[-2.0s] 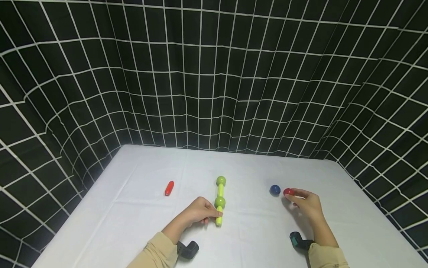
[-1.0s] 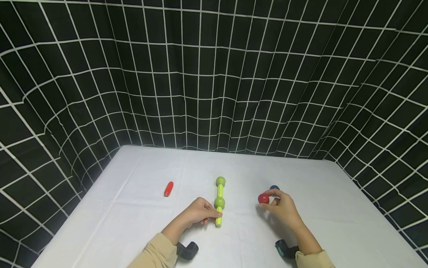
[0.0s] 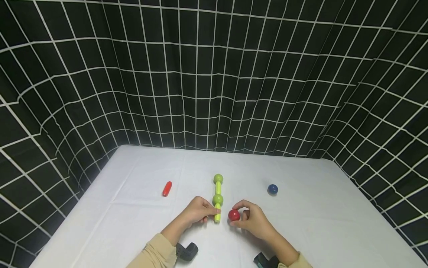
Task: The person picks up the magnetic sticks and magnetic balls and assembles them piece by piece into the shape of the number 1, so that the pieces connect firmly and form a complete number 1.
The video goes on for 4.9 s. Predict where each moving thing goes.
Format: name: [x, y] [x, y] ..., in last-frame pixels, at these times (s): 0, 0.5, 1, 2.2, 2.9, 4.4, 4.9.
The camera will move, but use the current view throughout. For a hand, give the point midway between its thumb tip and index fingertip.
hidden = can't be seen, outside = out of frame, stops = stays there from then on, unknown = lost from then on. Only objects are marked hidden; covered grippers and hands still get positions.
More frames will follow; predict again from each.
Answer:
red magnetic ball: [234, 215] [226, 222] [220, 228] [217, 226] stops
left hand: [222, 214] [222, 214] [223, 213] [222, 213] [222, 213] [178, 176] [172, 184]
right hand: [236, 218] [228, 225] [222, 232] [220, 228] stops

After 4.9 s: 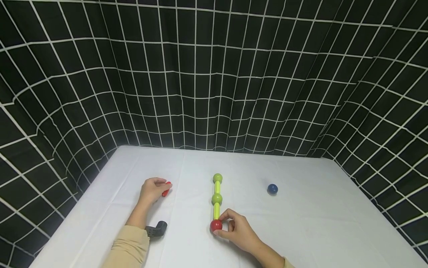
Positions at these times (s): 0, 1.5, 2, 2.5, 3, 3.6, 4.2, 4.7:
green ball-and-stick chain: [217, 199] [217, 199] [217, 197] [217, 194] [215, 191] [215, 188] stops
red magnetic ball: [216, 226] [216, 226] [216, 225] [216, 221] [215, 217] [213, 213] [214, 209] [214, 209]
red magnetic stick: [167, 189] [176, 187] [180, 189] [182, 193] [188, 199] [191, 211] [199, 216] [200, 218]
left hand: [171, 184] [180, 185] [184, 187] [188, 192] [194, 198] [198, 212] [205, 217] [208, 218]
right hand: [220, 228] [220, 228] [220, 227] [220, 222] [219, 218] [218, 212] [218, 209] [218, 208]

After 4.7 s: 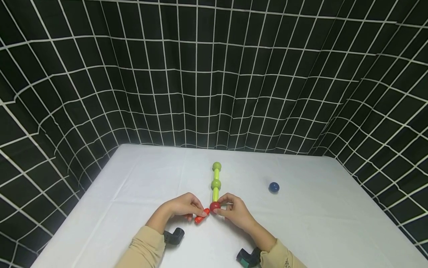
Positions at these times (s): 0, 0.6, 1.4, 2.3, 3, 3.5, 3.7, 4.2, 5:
red magnetic stick: [202, 216] [203, 215] [204, 215] [215, 222] stops
left hand: [209, 217] [210, 217] [209, 218] [220, 224] stops
right hand: [220, 207] [220, 207] [219, 207] [219, 207] [220, 207] [220, 207] [220, 207] [232, 200] [268, 183]

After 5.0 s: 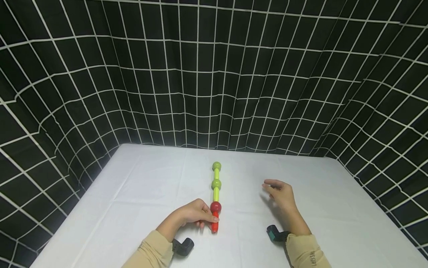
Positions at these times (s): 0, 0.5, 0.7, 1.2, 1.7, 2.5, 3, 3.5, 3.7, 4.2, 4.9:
blue magnetic ball: [274, 188] [274, 188] [274, 188] [273, 188] [269, 189] [267, 189] [266, 190] [264, 190] [264, 191] [258, 196] [242, 213]
right hand: [268, 184] [280, 181] [282, 182] [279, 186] [272, 186] [271, 189] [271, 189] [269, 190] [268, 190] [261, 197] [245, 214]

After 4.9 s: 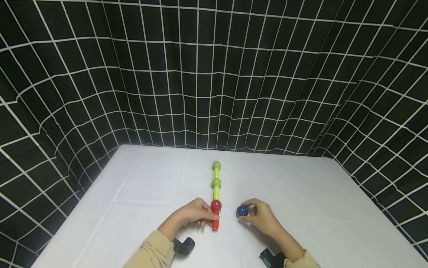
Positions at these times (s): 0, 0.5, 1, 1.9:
blue magnetic ball: [242, 212] [230, 224] [224, 232] [216, 235]
right hand: [244, 213] [232, 226] [226, 234] [218, 238]

